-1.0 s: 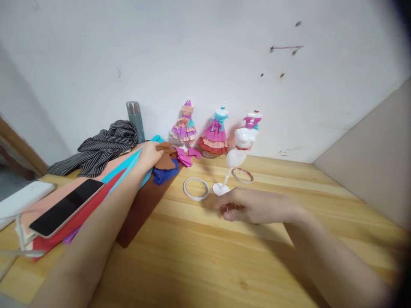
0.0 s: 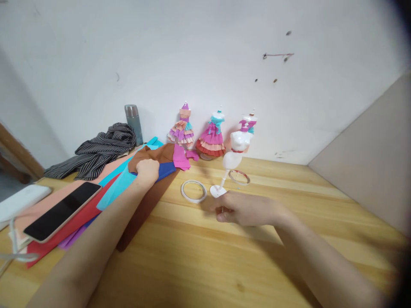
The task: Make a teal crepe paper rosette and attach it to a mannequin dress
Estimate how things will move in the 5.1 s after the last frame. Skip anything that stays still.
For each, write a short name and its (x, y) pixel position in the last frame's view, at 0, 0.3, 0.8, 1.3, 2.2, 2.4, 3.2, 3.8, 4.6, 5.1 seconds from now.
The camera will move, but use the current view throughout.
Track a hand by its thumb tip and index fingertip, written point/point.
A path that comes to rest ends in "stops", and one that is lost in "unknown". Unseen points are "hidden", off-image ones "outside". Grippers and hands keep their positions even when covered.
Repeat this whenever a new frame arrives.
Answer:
dark blue crepe paper piece: (166, 170) (173, 170) (180, 135) (210, 176) (203, 176) (205, 171) (213, 169) (224, 175) (230, 168) (229, 180)
brown crepe paper sheet: (156, 171) (153, 189) (149, 186) (156, 167) (165, 163) (166, 161) (165, 159) (170, 172) (166, 159) (166, 159)
left hand: (154, 169)/(154, 168) (167, 167)/(165, 168) (178, 138)/(179, 137) (206, 184)/(214, 169) (196, 187)/(196, 189) (196, 185)/(196, 186) (213, 202)/(218, 188) (168, 163)/(170, 167) (210, 196)/(210, 192) (230, 210)/(225, 192)
right hand: (224, 216)/(229, 218) (223, 216)/(227, 221) (207, 182)/(200, 174) (204, 177)/(199, 184) (201, 191)/(200, 189) (201, 189)/(199, 187) (204, 189)/(203, 187) (216, 191)/(216, 191) (225, 177)/(210, 177) (223, 174)/(210, 167)

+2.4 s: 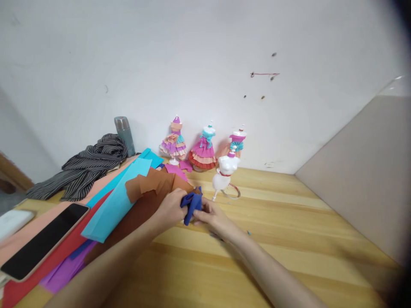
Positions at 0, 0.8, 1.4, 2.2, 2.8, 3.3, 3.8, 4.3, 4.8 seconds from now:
dark blue crepe paper piece: (192, 204) (200, 201) (209, 217) (213, 212) (213, 224) (210, 223) (208, 227) (213, 222) (223, 221)
left hand: (187, 206)/(187, 207) (203, 228)/(208, 210) (159, 182)/(161, 185) (199, 224)/(199, 218) (218, 239)/(214, 215) (198, 235)/(207, 238) (199, 245)/(210, 240) (199, 218)/(202, 199) (232, 198)/(234, 193)
right hand: (190, 214)/(190, 209) (194, 213)/(194, 208) (204, 220)/(205, 216) (212, 208)/(199, 202) (211, 204)/(199, 191) (221, 195)/(211, 208) (201, 222)/(195, 221) (231, 189)/(223, 176) (244, 182)/(228, 179)

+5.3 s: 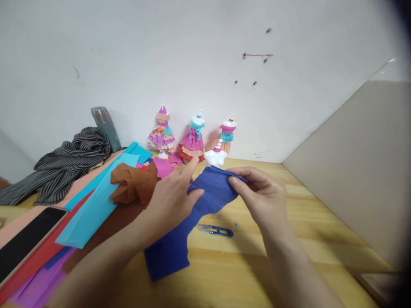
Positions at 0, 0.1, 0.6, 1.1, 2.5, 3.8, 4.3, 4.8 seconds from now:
light teal crepe paper sheet: (96, 200) (96, 200) (96, 200) (96, 200) (96, 200) (96, 200) (112, 188) (105, 172)
dark blue crepe paper piece: (189, 218) (190, 222) (192, 238) (181, 231) (158, 230) (168, 191) (160, 198) (160, 198)
left hand: (197, 189)/(202, 163) (198, 190)/(200, 171) (217, 202)/(213, 206) (200, 174)/(193, 184) (164, 220)/(166, 205) (166, 196)/(171, 189) (131, 171)/(120, 169) (112, 151)/(111, 149)
right hand: (228, 178)/(225, 174) (227, 180)/(222, 176) (221, 191)/(215, 192) (244, 165)/(243, 154) (239, 170)/(248, 151) (226, 174)/(231, 158) (229, 174)/(234, 157) (230, 175)/(238, 156)

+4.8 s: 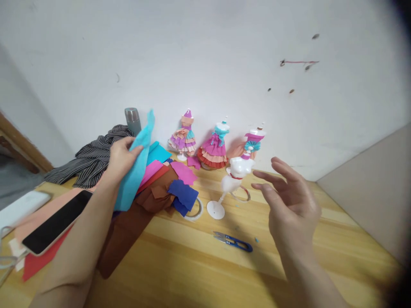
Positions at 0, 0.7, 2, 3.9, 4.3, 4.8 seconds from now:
light teal crepe paper sheet: (137, 164) (271, 182) hidden (152, 200) (152, 201) (169, 152)
left hand: (142, 147)/(140, 144) (250, 220)/(243, 165) unknown
right hand: (262, 184)/(272, 165) (248, 201)/(240, 196) (249, 199)/(242, 196) (219, 192)/(219, 199) (219, 193)/(219, 198) (217, 195)/(219, 200)

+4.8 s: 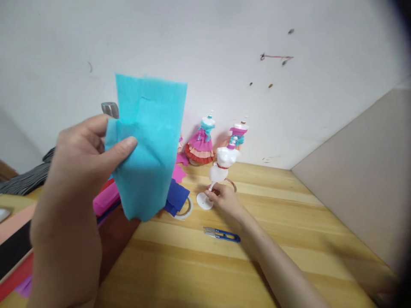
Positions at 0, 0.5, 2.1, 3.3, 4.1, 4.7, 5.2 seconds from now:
light teal crepe paper sheet: (148, 152) (193, 203) (211, 219) (283, 196) (242, 241) (256, 251) (244, 240)
left hand: (137, 141)/(129, 140) (202, 168)/(194, 174) (202, 209)/(195, 213) (238, 216)/(234, 170) (251, 232)/(234, 237) (232, 256)/(220, 252) (229, 250)/(216, 243)
right hand: (205, 191)/(207, 196) (216, 202)/(217, 213) (223, 215)/(216, 212) (272, 210)/(284, 227) (253, 207)/(280, 166) (259, 148)/(261, 144) (213, 135)/(207, 132)

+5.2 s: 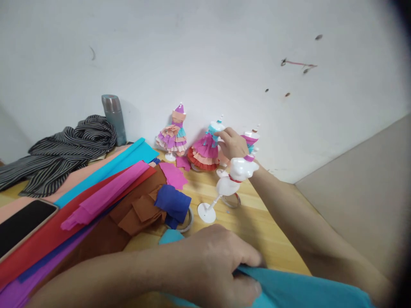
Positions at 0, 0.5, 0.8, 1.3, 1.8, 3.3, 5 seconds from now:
light teal crepe paper sheet: (270, 287) (259, 289) (258, 292) (259, 293) (254, 296) (165, 244) (148, 239)
left hand: (248, 296)/(232, 287) (253, 303)/(234, 292) outside/(237, 296) outside/(238, 296) outside/(241, 300) outside/(239, 301) outside/(218, 300)
right hand: (221, 141)/(214, 137) (219, 134)/(218, 138) (219, 134)/(219, 136) (223, 137)/(224, 137) (216, 140)/(220, 141) (223, 137)/(223, 139) (206, 147)/(211, 140)

